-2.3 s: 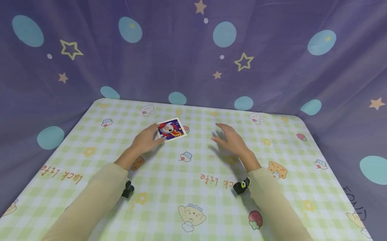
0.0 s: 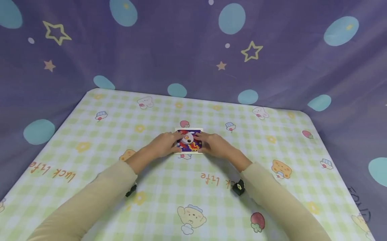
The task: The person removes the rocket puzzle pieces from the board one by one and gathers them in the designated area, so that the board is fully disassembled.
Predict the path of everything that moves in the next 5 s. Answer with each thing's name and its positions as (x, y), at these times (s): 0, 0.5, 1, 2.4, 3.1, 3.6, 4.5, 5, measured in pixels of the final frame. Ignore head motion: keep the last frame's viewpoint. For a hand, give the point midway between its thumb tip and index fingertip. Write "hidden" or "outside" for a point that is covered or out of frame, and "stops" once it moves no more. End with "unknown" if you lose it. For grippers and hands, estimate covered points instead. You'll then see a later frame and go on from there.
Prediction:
square wooden puzzle board: (189, 141) (195, 149) (196, 160) (197, 167) stops
left hand: (180, 143) (185, 152) (186, 162) (185, 170) (193, 170) stops
right hand: (191, 144) (196, 153) (199, 163) unknown

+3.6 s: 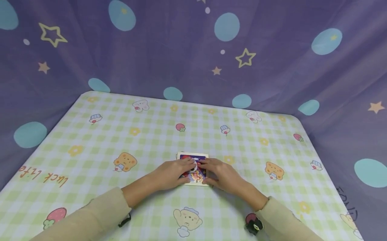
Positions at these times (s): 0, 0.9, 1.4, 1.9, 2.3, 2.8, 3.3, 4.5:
right hand: (195, 173) (196, 162) (196, 161) (197, 161) (197, 161) (197, 160) stops

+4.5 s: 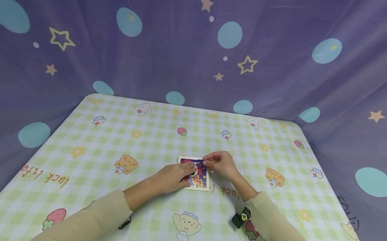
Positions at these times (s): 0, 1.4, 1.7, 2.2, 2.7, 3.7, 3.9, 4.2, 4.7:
dark blue corner puzzle piece: (201, 163) (245, 157) (250, 157) (250, 163) (250, 165) stops
right hand: (199, 161) (242, 153) (247, 152) (248, 157) (247, 160) stops

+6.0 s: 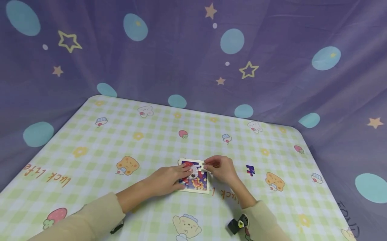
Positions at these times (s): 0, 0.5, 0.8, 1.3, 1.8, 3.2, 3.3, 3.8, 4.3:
blue, white and red puzzle piece: (195, 165) (195, 165) (195, 164) (194, 164) (194, 164) (224, 167) (228, 166) (236, 166) (236, 167)
right hand: (200, 165) (195, 165) (194, 163) (191, 163) (193, 162) (225, 164) (228, 164) (235, 162) (235, 164)

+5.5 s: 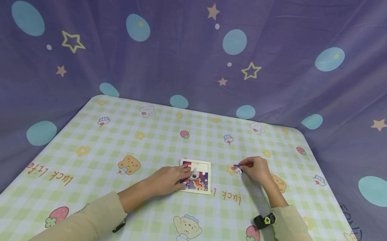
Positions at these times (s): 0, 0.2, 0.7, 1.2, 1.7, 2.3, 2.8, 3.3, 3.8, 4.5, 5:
right hand: (236, 166) (236, 166) (232, 163) (218, 164) (202, 166) (193, 166) (184, 165) (181, 164) (180, 163) stops

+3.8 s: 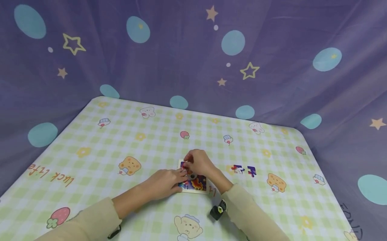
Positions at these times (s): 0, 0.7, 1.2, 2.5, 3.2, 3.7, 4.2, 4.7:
red and blue corner puzzle piece: (184, 165) (185, 165) (186, 164) (217, 162) (220, 165) (221, 165) (221, 163) hidden
right hand: (180, 163) (180, 162) (182, 161) (214, 159) (215, 161) (217, 161) (214, 162) (200, 171)

